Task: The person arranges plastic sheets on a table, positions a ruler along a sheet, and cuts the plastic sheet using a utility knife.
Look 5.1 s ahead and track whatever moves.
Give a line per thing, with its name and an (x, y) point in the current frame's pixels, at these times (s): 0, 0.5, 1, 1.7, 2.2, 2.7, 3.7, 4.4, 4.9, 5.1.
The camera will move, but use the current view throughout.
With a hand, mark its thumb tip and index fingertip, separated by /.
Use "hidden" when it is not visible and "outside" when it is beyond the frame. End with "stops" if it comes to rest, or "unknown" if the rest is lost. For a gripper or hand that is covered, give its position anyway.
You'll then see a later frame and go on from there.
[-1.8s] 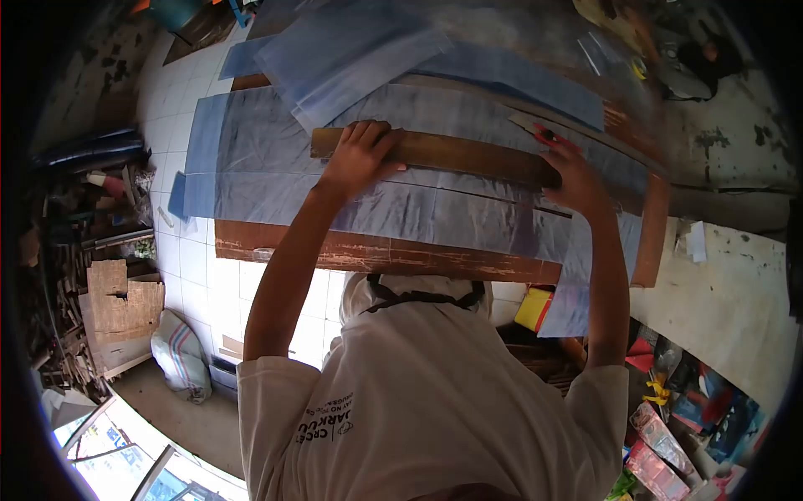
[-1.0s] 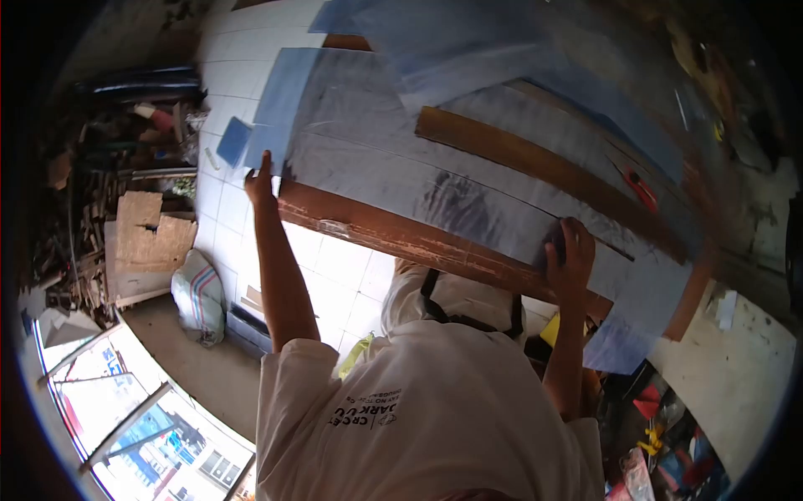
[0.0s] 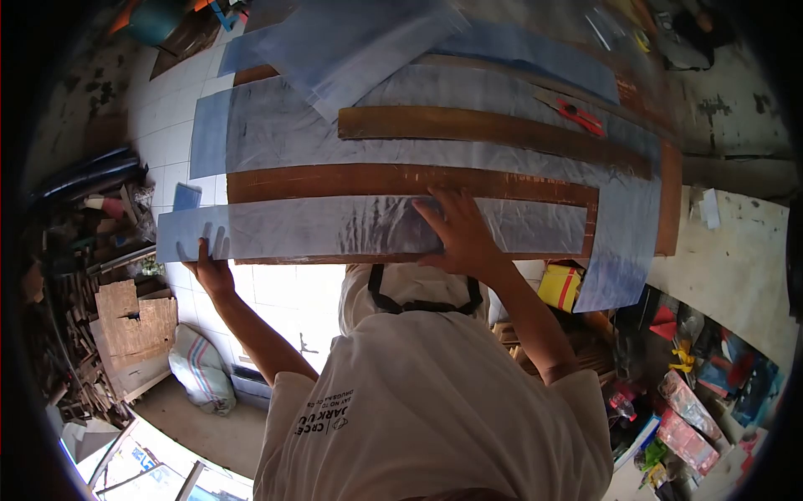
long translucent plastic strip: (366, 225) (335, 249) (349, 242) (375, 239) (503, 190) (505, 145) (498, 31) outside outside outside
stack of rectangular plastic sheets: (358, 48) (358, 48) (358, 48) (358, 48) (358, 48) (358, 48) (358, 48) (348, 29) (356, 23) (329, 28)
left hand: (202, 239)/(179, 236) (179, 278)/(164, 274) (171, 293)/(167, 298) (202, 221)/(212, 204) (307, 168)/(331, 141) (408, 141)/(409, 133) (266, 84)/(273, 94) (306, 48)/(310, 63) (310, 57)/(301, 54) (292, 69)/(282, 64)
right hand: (425, 259)/(419, 202) (374, 276)/(338, 221) (360, 240)/(367, 219) (416, 261)/(421, 231) (668, 255)/(672, 197) (622, 174)/(619, 162) (552, 115)/(543, 37) (585, 89)/(575, 10) (653, 47)/outside (643, 11)/outside

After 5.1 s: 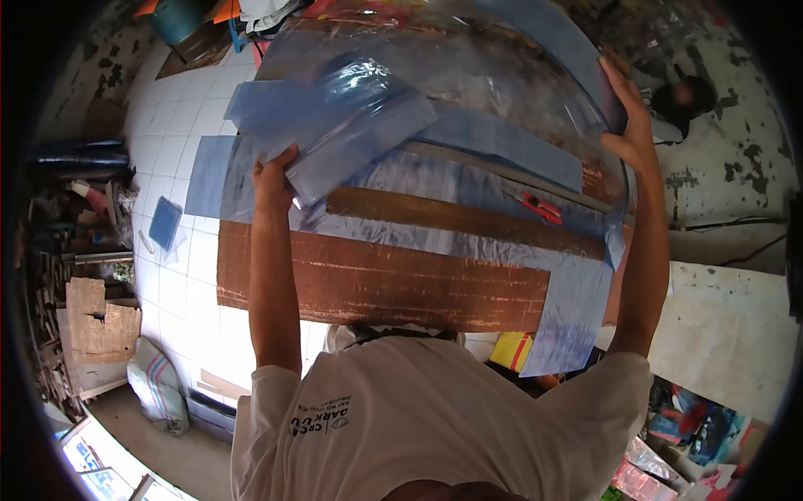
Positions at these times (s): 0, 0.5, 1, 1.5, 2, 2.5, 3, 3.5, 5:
long translucent plastic strip: (592, 78) (424, 47) (343, 79) (393, 107) (410, 113) (407, 116) (423, 114) stops
stack of rectangular plastic sheets: (336, 125) (261, 198) (252, 211) (274, 203) (290, 201) (293, 205) (282, 227) (292, 129) (345, 111)
left hand: (297, 146)/(287, 135) (262, 250)/(251, 241) (266, 263)/(258, 256) (265, 262)/(258, 254) (267, 263)/(259, 249) (275, 265)/(263, 250) (263, 297)/(255, 282) (248, 184)/(237, 163) (202, 172)/(202, 181)
right hand: (609, 129)/(602, 60) (424, 73)/(385, 17) (320, 104)/(297, 64) (321, 132)/(322, 82) (419, 138)/(422, 80) (486, 164)/(481, 112) (414, 210)/(407, 184) (436, 236)/(430, 211) (552, 368)/(541, 365)

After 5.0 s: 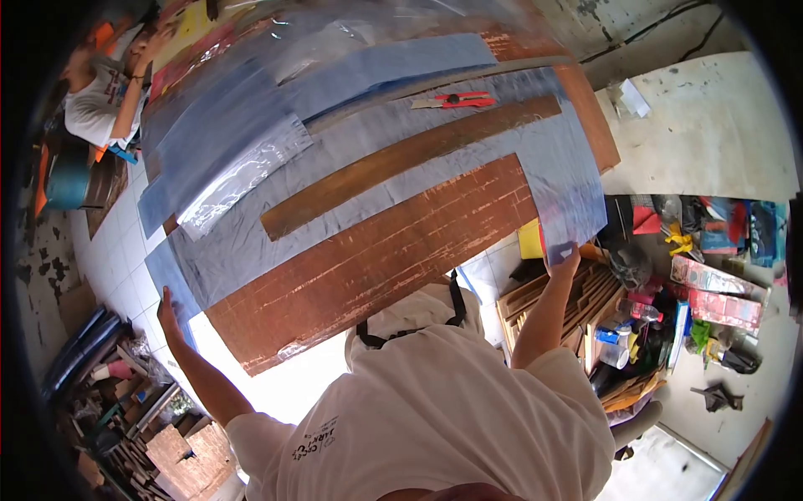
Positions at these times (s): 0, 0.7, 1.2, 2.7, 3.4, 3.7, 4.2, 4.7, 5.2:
brown wooden straightedge: (412, 152) (412, 152) (412, 152) (468, 180) (420, 174) (339, 184) (317, 197) (322, 191) (332, 180)
large L-shaped plastic sheet: (383, 140) (403, 166) (413, 174) (420, 185) stops
left hand: (164, 286)/(172, 291) (186, 324)/(190, 332) (201, 309)/(206, 327) (439, 228)/(416, 198) (371, 235)/(346, 208) (274, 267)/(247, 246) (254, 277)/(229, 260) (258, 275)/(229, 261) (395, 161)/(386, 141)
right hand: (577, 241)/(565, 243) (592, 240)/(584, 238) (595, 250)/(588, 250) (494, 188)/(477, 161) (465, 180)/(436, 156) (353, 200)/(319, 184) (315, 225)/(290, 209) (459, 73)/(459, 61) (480, 67)/(488, 41)

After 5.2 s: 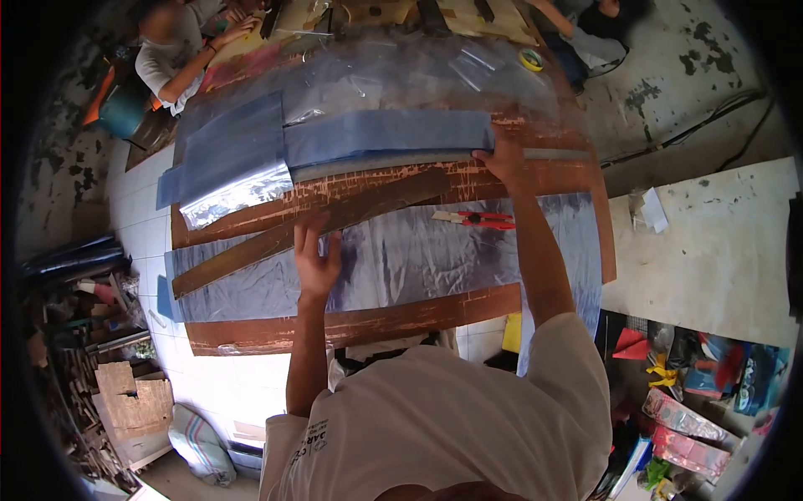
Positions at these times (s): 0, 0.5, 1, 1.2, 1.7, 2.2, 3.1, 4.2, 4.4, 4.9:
steel ruler: (408, 159) (408, 159) (408, 159) (408, 159) (408, 159) (427, 166) (419, 164) (585, 189) (587, 193) (489, 325)
left hand: (332, 233)/(326, 213) (346, 198)/(344, 184) (372, 179)/(369, 167) (374, 181)/(369, 169) (377, 181)/(371, 166) (376, 181)/(370, 163) (375, 180)/(364, 156) (371, 174)/(367, 157) (394, 178)/(384, 149) (368, 332)/(372, 327)
right hand: (475, 151)/(492, 124) (473, 144)/(491, 124) (483, 156)/(493, 142) (484, 158)/(486, 151) (494, 146)/(492, 145) (490, 146)/(492, 148) (523, 148)/(520, 151) (698, 240)/(698, 248) (707, 263)/(707, 263) (650, 303)/(646, 299)

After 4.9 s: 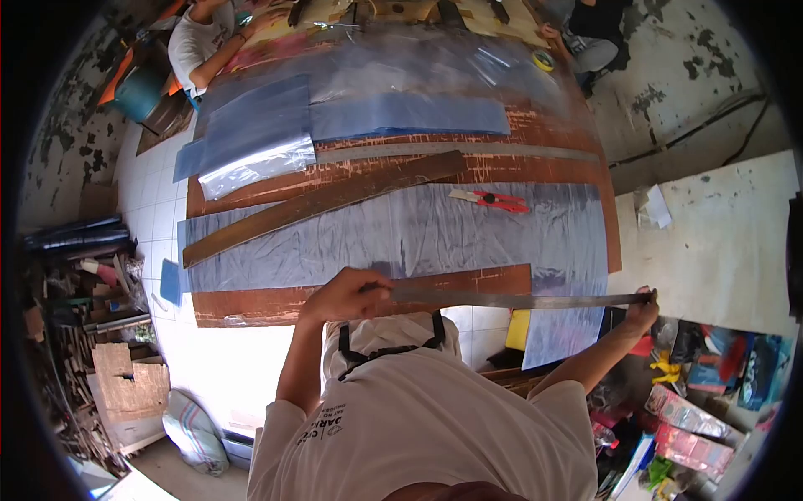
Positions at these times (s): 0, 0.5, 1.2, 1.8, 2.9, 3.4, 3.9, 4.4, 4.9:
large L-shaped plastic sheet: (420, 228) (420, 228) (420, 228) (420, 228) (420, 228) (420, 228) (420, 228) (428, 220) (423, 201)
steel ruler: (502, 301) (413, 343) (426, 393) (454, 352) (378, 297) (397, 279) (411, 273) (412, 269) (400, 249)
left hand: (386, 294)/(390, 290) (292, 331)/(295, 332) (358, 381)/(363, 369) (412, 369)/(407, 350) (367, 313)/(364, 291) (372, 298)/(369, 277) (386, 289)/(384, 266) (383, 282)/(384, 260) (367, 263)/(373, 240)
right hand: (655, 293)/(650, 289) (528, 329)/(522, 324) (516, 399)/(510, 400) (549, 329)/(543, 323) (501, 254)/(498, 251) (532, 273)/(534, 268) (535, 315)/(539, 312) (564, 344)/(567, 342) (564, 325)/(569, 325)

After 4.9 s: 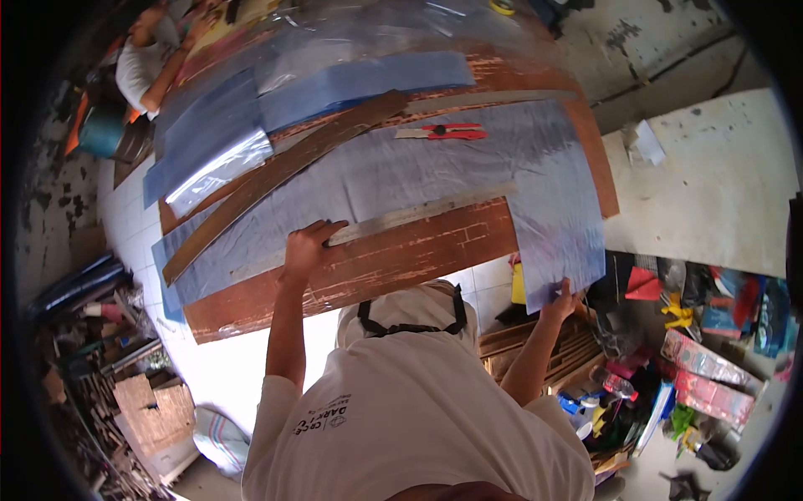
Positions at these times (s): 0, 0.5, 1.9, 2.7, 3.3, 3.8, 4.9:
large L-shaped plastic sheet: (395, 169) (381, 178) (399, 172) stops
steel ruler: (374, 225) (348, 246) (480, 278) (506, 232) (484, 204) (485, 224) (526, 277)
left hand: (341, 246)/(342, 222) (331, 266)/(327, 246) (430, 297)/(437, 274) (421, 302)/(423, 279) (476, 314)/(461, 295) (466, 326)/(450, 304) (478, 302)/(484, 284)
right hand: (566, 279)/(570, 278) (561, 248)/(586, 249) (507, 294)/(518, 275) (529, 241)/(547, 221) (597, 244)/(610, 232) (541, 266)/(550, 242) (606, 245)/(598, 239)

